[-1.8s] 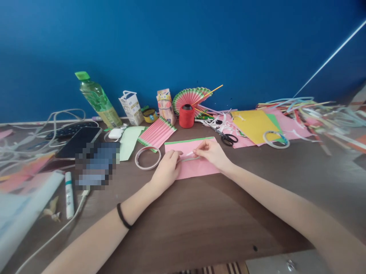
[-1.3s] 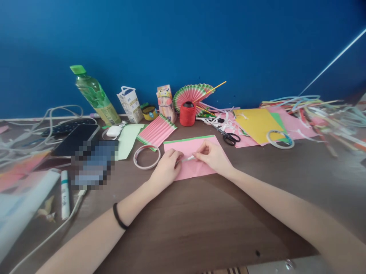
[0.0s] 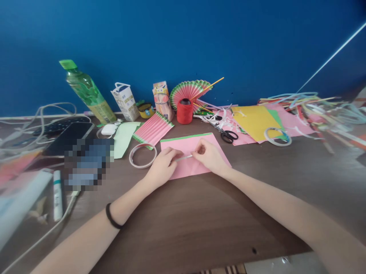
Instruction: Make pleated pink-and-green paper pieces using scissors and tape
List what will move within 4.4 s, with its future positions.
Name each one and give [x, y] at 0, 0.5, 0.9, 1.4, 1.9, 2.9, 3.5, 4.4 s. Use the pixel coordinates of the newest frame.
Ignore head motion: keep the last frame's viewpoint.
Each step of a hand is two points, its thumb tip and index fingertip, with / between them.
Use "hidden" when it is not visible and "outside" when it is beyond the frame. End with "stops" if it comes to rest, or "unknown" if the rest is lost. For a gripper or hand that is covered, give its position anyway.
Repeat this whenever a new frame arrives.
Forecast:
left hand: [171, 162]/[183, 156] [175, 163]/[188, 155] [177, 163]/[190, 157] [181, 164]/[190, 157] stops

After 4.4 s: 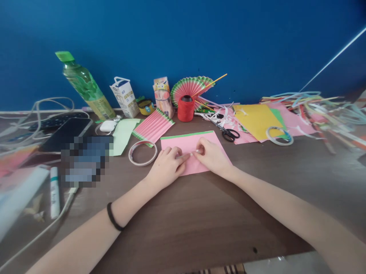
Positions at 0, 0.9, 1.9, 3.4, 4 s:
white tape roll: [143, 153] [143, 153] hidden [152, 139] [179, 144]
light green paper strip: hidden hidden hidden [172, 162] [177, 171]
left hand: [184, 163]/[189, 156] [184, 163]/[189, 156] [183, 163]/[188, 157] [160, 140]/[160, 145] [185, 157]/[188, 138]
right hand: [196, 152]/[199, 151] [198, 152]/[202, 152] [192, 151]/[198, 151] [198, 151]/[199, 149] [197, 148]/[182, 136]

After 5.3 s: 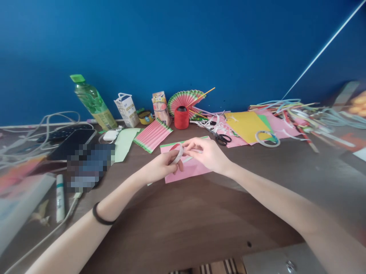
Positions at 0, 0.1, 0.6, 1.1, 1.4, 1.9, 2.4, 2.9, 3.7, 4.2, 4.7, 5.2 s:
white tape roll: [177, 154] [177, 154] [176, 154] [171, 147] [161, 154] [157, 158] stops
short white tape piece: hidden hidden hidden [181, 143] [193, 147] [194, 154] stops
left hand: [179, 167]/[188, 157] [178, 166]/[189, 159] [178, 156]/[181, 162] [169, 149]/[176, 154] [167, 159]/[163, 164] [184, 169]/[189, 161] [185, 170]/[190, 161] [185, 170]/[190, 161] [185, 169]/[190, 161] [190, 171]/[193, 158] stops
right hand: [186, 153]/[187, 155] [187, 152]/[188, 155] [188, 152]/[191, 154] [190, 145]/[195, 145] [198, 146]/[198, 146] [196, 151]/[199, 153] [197, 152]/[199, 154] [197, 153]/[198, 154] [197, 153]/[199, 154] [197, 153]/[200, 154] [197, 152]/[200, 154] [198, 152]/[200, 148]

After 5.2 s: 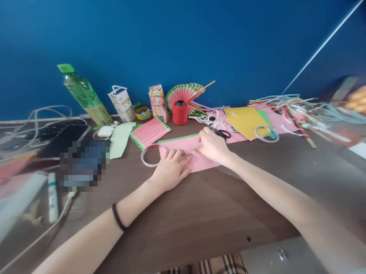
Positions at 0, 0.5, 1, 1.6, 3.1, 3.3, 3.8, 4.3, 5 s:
light green paper strip: hidden hidden [191, 153] [185, 152] [159, 192] [159, 193] [160, 198] [165, 195] [165, 195]
left hand: [190, 167]/[192, 155] [190, 167]/[192, 156] [189, 167]/[191, 156] [179, 160]/[180, 150] [181, 156]/[184, 157] [180, 158]/[184, 156] stops
right hand: [197, 148]/[199, 144] [195, 145]/[200, 144] [200, 141]/[202, 143] [196, 145]/[200, 143] [185, 154]/[180, 154] [185, 154]/[180, 155] [184, 156]/[183, 159] stops

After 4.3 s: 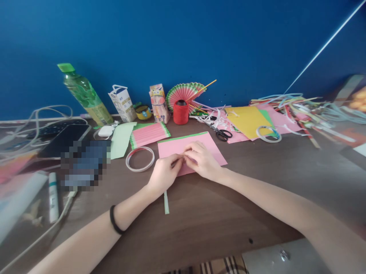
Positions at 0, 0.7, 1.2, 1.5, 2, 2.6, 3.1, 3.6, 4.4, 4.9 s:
light green paper strip: [166, 196] [166, 195] [166, 195] [165, 194] [163, 188] [162, 188] [162, 188] [164, 184] [173, 175] [178, 160]
left hand: [181, 160]/[185, 161] [181, 159]/[186, 159] [182, 159]/[186, 161] [182, 158]/[185, 161] [178, 152]/[180, 156] [179, 152]/[179, 159] [177, 152]/[179, 158] [173, 152]/[179, 154] [183, 153]/[183, 160] [181, 154]/[182, 159]
right hand: [184, 158]/[183, 160] [186, 157]/[182, 159] [186, 157]/[182, 159] [191, 150]/[186, 154] [233, 117]/[228, 122] [231, 121]/[223, 122] [227, 126]/[220, 125] [226, 128]/[218, 124] [182, 150]/[180, 155] [191, 143]/[189, 146]

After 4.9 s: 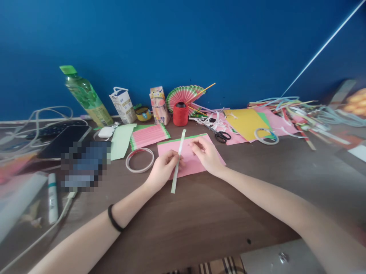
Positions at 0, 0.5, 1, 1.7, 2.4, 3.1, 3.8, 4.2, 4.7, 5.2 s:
light green paper strip: [178, 161] [180, 157] [178, 156] [180, 157] [181, 157] [180, 159] [175, 154] [175, 155] [174, 155] [172, 153]
right hand: [190, 144]/[188, 148] [186, 155]/[179, 156] [183, 158]/[179, 159] [186, 157]/[181, 158] [186, 157]/[183, 159] [186, 153]/[185, 156] [228, 118]/[226, 124] [231, 125]/[225, 125] [226, 121]/[224, 121] [180, 156]/[175, 158]

